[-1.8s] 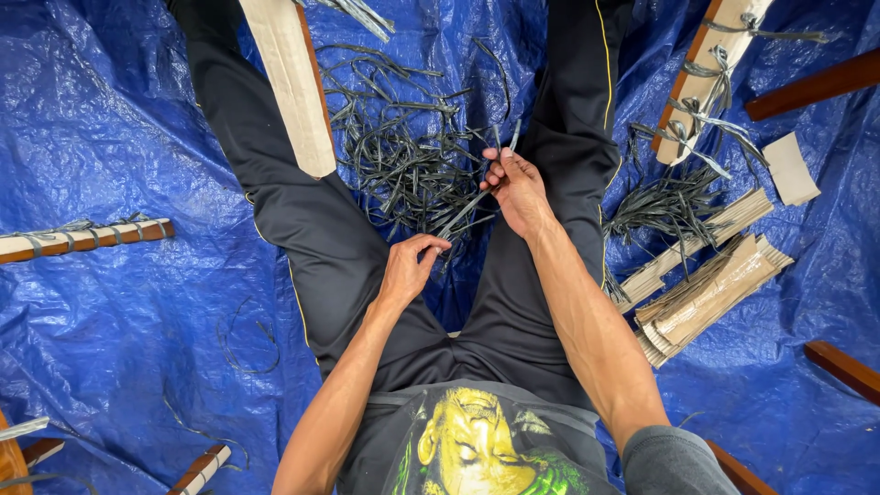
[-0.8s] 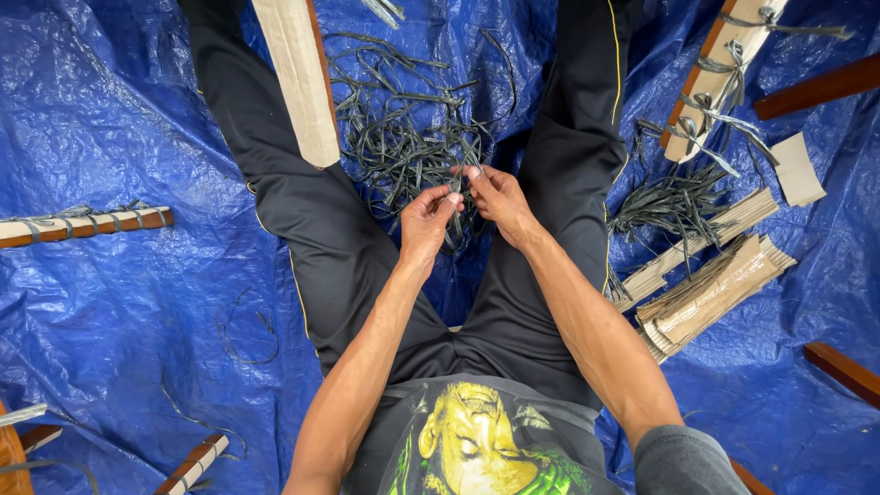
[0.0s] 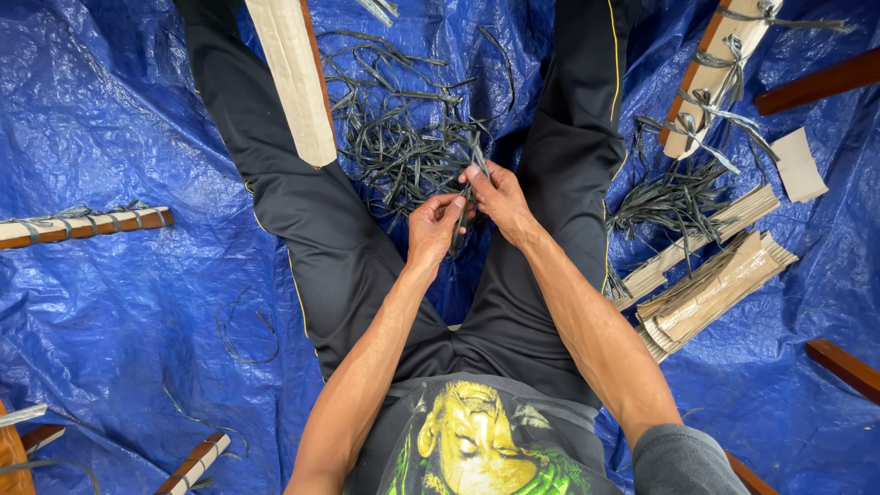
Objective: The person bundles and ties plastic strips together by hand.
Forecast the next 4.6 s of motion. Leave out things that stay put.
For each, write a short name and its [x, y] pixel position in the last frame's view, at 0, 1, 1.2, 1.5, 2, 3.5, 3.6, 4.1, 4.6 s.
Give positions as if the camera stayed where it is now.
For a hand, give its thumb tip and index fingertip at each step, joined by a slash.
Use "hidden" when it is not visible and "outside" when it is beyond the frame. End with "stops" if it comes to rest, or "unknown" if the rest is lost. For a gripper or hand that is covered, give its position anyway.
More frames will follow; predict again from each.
bundle of gray plastic strips: [474, 182] [548, 151] [547, 143] [547, 142] [516, 152] [527, 146] [528, 144] [530, 137] [524, 135]
tangled pile of gray plastic strips: [401, 148] [401, 148] [401, 148] [401, 148] [401, 148] [442, 131] [445, 117] stops
left hand: [461, 201]/[464, 200] [501, 112]/[505, 99] [524, 114]/[522, 101] [501, 119]/[503, 109] [492, 200]/[495, 197] [449, 163]/[437, 165] [426, 121]/[415, 120] [436, 112]/[437, 91] [502, 171]/[505, 157]
right hand: [469, 172]/[464, 182] [543, 142]/[530, 154] [543, 137]/[533, 152] [539, 127]/[534, 153] [509, 134]/[503, 153] [523, 133]/[513, 160] [525, 133]/[513, 158] [520, 123]/[502, 137] [524, 121]/[503, 136]

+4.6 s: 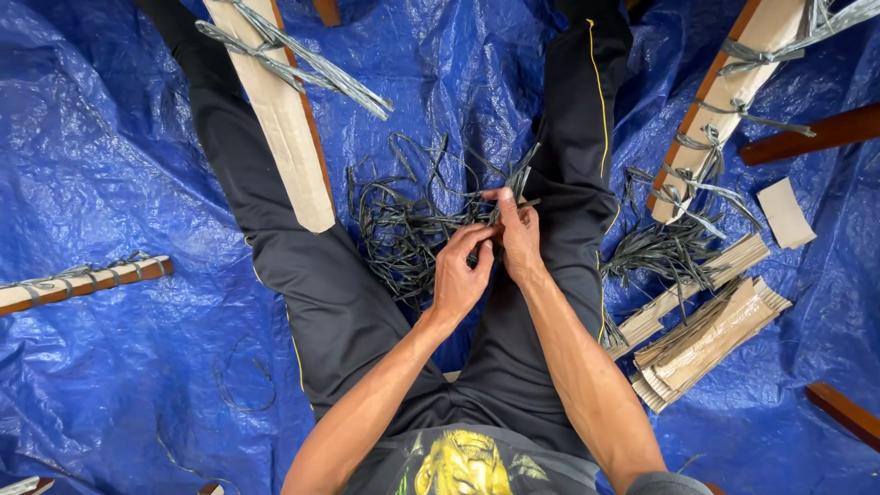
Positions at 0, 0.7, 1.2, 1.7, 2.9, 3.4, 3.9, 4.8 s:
bundle of gray plastic strips: [509, 203] [525, 199] [513, 201] [534, 204] [508, 208] [485, 228] [502, 246] [597, 223]
left hand: [487, 242]/[490, 228] [423, 178]/[424, 166] [437, 177]/[444, 173] [468, 264]/[479, 257] [478, 194]/[479, 190] [463, 233]/[458, 224] [486, 290]/[473, 247] [437, 284]/[437, 281]
right hand: [508, 191]/[489, 202] [525, 186]/[506, 203] [507, 186]/[491, 198] [539, 186]/[527, 212] [498, 207]/[484, 219] [464, 224]/[466, 214] [492, 238]/[478, 254] [637, 179]/[609, 204]

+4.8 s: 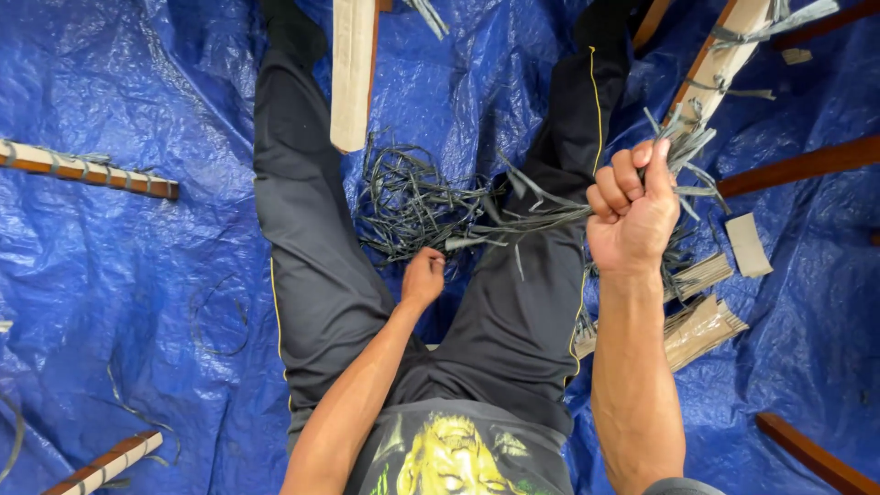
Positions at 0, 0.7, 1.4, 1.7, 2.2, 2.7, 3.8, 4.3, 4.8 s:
bundle of gray plastic strips: [626, 186] [587, 212] [546, 215] [557, 217] [581, 210] [609, 223] [551, 212] [598, 225] [656, 246]
left hand: [439, 260]/[439, 257] [416, 178]/[419, 157] [468, 197]/[471, 188] [465, 237]/[468, 229] [445, 267]/[446, 237] [444, 250]/[450, 252] [468, 248]/[471, 240] [445, 234]/[450, 236] [438, 237]/[436, 236]
right hand: [669, 142]/[640, 166] [578, 200]/[582, 208] [537, 190]/[511, 194] [568, 181]/[531, 170] [584, 186]/[557, 178] [627, 191]/[586, 198] [543, 197]/[524, 219] [617, 196]/[587, 220] [722, 218]/[670, 242]

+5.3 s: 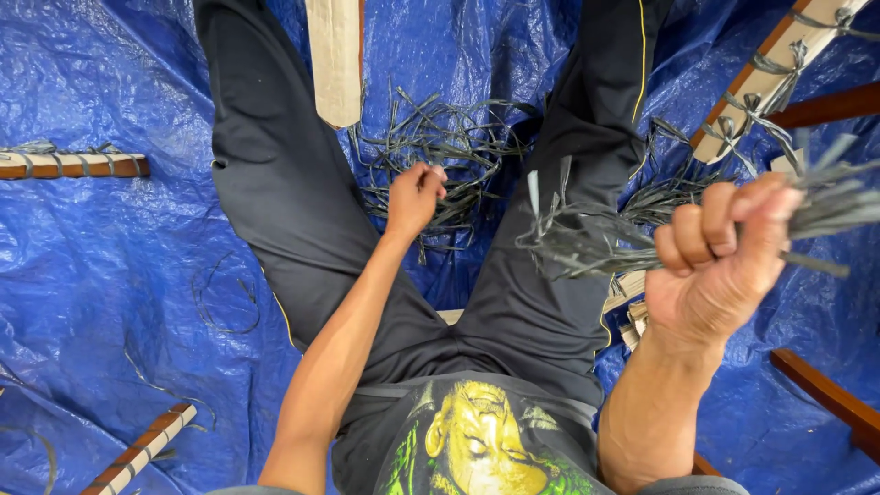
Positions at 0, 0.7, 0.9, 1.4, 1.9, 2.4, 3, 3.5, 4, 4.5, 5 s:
bundle of gray plastic strips: [715, 231] [567, 179] [582, 174] [613, 176] [580, 196] [569, 195] [567, 196] [549, 171] [656, 191] [734, 256] [711, 240]
tangled pile of gray plastic strips: [440, 162] [440, 162] [440, 162] [440, 162] [440, 162] [440, 162] [440, 162] [440, 162] [440, 162] [439, 156] [446, 107]
left hand: [439, 170]/[441, 181] [462, 219]/[458, 229] [459, 223]/[455, 233] [426, 184]/[427, 171] [398, 153]/[380, 144] [385, 129]/[365, 110] [415, 128]/[388, 106] [494, 212]/[504, 176] [527, 232]/[532, 219] [470, 217]/[484, 178] [429, 114]/[404, 65]
right hand: [799, 201]/[738, 229] [604, 133]/[571, 128] [621, 131]/[589, 125] [665, 130]/[633, 147] [594, 153]/[581, 180] [571, 158]/[565, 186] [563, 160]/[560, 190] [508, 163]/[511, 147] [710, 164]/[663, 189] [873, 233]/[800, 251] [810, 208]/[741, 233]

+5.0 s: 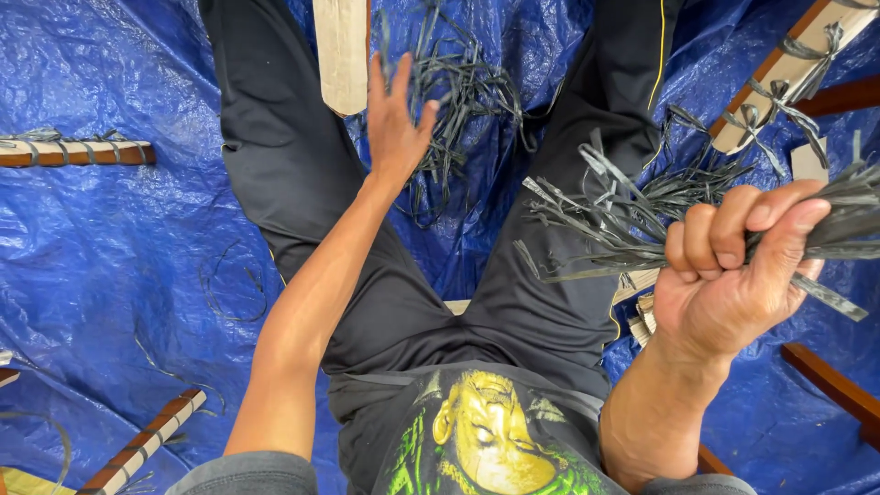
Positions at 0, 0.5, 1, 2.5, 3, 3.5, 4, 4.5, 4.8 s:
bundle of gray plastic strips: [722, 241] [673, 229] [591, 209] [548, 185] [646, 196] [662, 226] [594, 212] [526, 207] [574, 185]
left hand: [433, 109]/[408, 60] [455, 160]/[442, 156] [455, 186]/[441, 182] [514, 216]/[506, 212] [460, 206]/[454, 190] [453, 186]/[449, 171] [434, 143]/[441, 132] [463, 188]/[472, 183] [441, 211]/[447, 210]
right hand: [827, 209]/[753, 234] [715, 211]/[691, 226] [567, 181]/[581, 188] [537, 166]/[525, 185] [710, 166]/[662, 204] [738, 199]/[680, 230] [600, 176]/[605, 206] [539, 164]/[499, 155] [602, 142]/[578, 151]

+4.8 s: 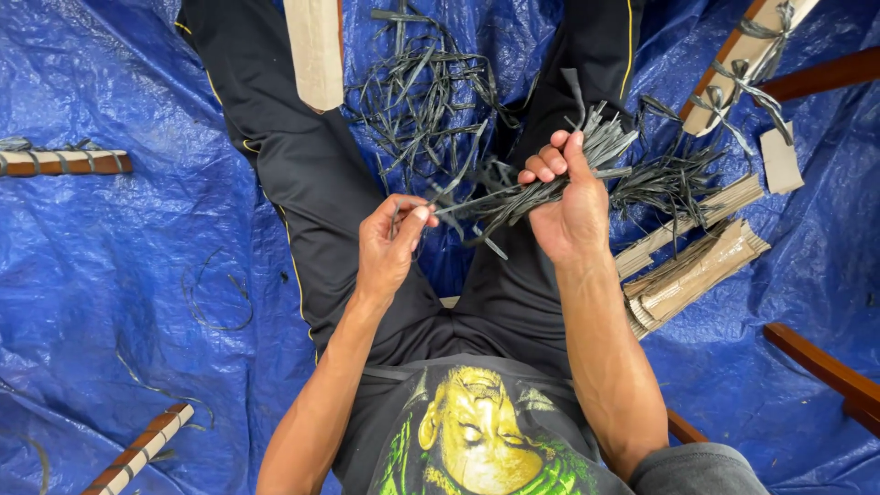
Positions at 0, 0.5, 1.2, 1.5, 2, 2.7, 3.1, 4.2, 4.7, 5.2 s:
bundle of gray plastic strips: [557, 176] [571, 177] [533, 182] [526, 181] [614, 190] [551, 187] [530, 182] [609, 204] [537, 200] [523, 199]
left hand: [425, 209]/[432, 208] [414, 217]/[420, 215] [459, 204]/[459, 215] [473, 218]/[464, 233] [408, 186]/[412, 167] [471, 178]/[475, 170] [488, 211]/[496, 201] [415, 191]/[413, 187] [412, 217]/[427, 209] [413, 154]/[402, 133]
right hand: [582, 132]/[559, 141] [606, 126]/[583, 140] [527, 151]/[500, 168] [527, 146]/[496, 158] [645, 147]/[613, 172] [550, 152]/[538, 175] [521, 153]/[506, 171] [656, 169]/[623, 206] [490, 201]/[494, 174] [491, 189]/[491, 197]

